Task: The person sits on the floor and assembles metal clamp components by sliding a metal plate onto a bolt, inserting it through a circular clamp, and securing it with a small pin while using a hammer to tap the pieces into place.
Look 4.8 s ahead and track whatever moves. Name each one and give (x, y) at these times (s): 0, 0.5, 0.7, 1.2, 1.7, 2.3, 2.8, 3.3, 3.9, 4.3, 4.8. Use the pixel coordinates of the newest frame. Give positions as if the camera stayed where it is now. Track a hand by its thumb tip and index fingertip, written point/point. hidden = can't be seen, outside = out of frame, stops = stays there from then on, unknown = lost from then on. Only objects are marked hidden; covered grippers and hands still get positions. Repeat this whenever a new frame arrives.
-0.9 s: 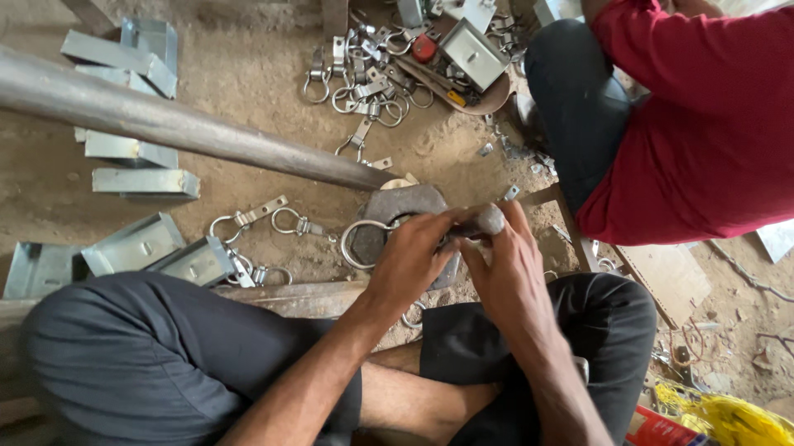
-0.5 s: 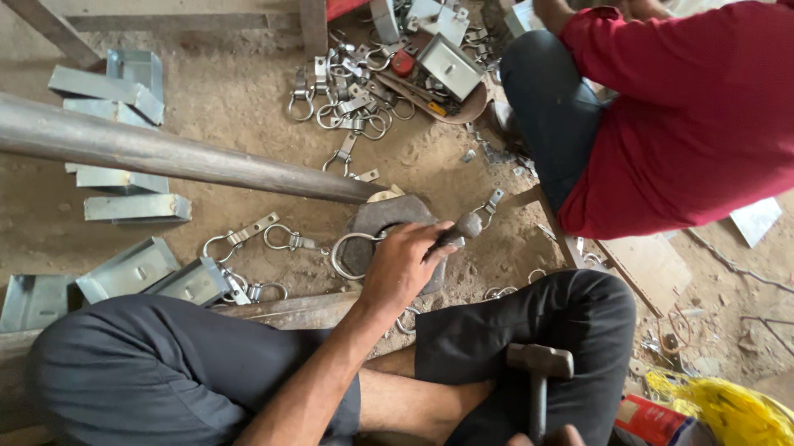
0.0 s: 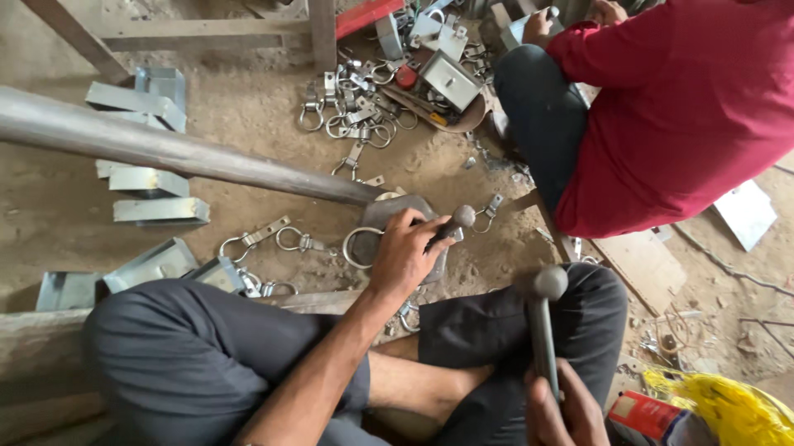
steel hammer: (543, 325) (549, 261) (707, 367) (580, 336) (581, 339) (576, 331) (575, 327) (544, 313) (696, 250) (518, 263) (580, 351)
steel punch with round head: (450, 225) (448, 234) (458, 239) (443, 228) (418, 203) (425, 215) (434, 218) (450, 228) (444, 228) (443, 221) (421, 213)
ring clamp with metal plate: (382, 244) (380, 253) (387, 253) (382, 249) (411, 244) (415, 236) (418, 238) (393, 246) (382, 246) (390, 241) (409, 250)
left hand: (453, 242)/(448, 218) (451, 249)/(447, 224) (455, 254)/(452, 228) (449, 245)/(440, 222) (438, 225)/(433, 209) (444, 227)/(442, 217) (447, 231)/(448, 220) (453, 238)/(449, 221) (444, 240)/(446, 219) (442, 235)/(440, 219) (439, 230)/(439, 222)
right hand: (542, 387)/(536, 382) (534, 322)/(524, 329) (530, 331)/(533, 326) (584, 381)/(550, 371) (581, 385)/(550, 383) (579, 378)/(546, 384) (578, 372)/(546, 381) (537, 360)/(528, 366) (530, 298)/(533, 296) (505, 319)/(488, 326) (576, 390)/(549, 393)

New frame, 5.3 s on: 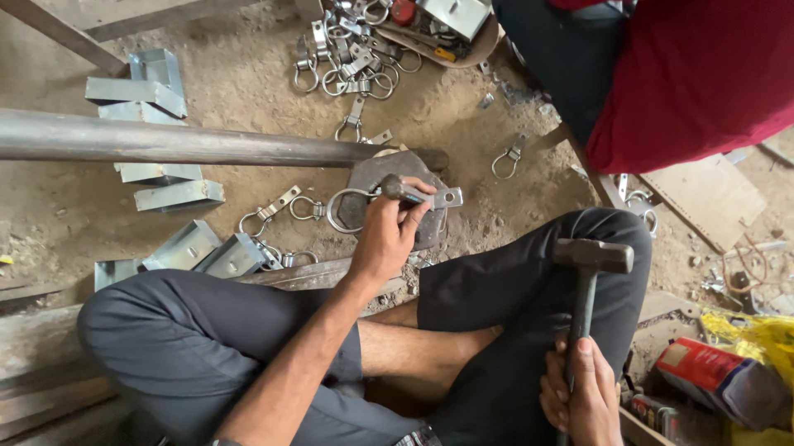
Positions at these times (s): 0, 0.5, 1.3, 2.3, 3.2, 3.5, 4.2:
steel hammer: (584, 295) (572, 290) (525, 231) (580, 323) (566, 318) (526, 283) (728, 340)
steel punch with round head: (404, 192) (413, 197) (433, 202) (382, 179) (412, 186) (429, 187) (439, 186)
ring clamp with metal plate: (390, 204) (378, 203) (371, 216) (380, 213) (374, 207) stops
left hand: (426, 202)/(426, 193) (430, 203)/(426, 190) (436, 212)/(432, 195) (405, 190)/(404, 180) (429, 196)/(426, 180) (436, 201)/(427, 176) (432, 201)/(433, 179)
right hand: (585, 340)/(557, 348) (570, 338)/(544, 348) (506, 294)/(510, 301) (580, 379)/(556, 368) (559, 369)/(536, 376) (523, 339)/(516, 347) (480, 269)/(493, 276)

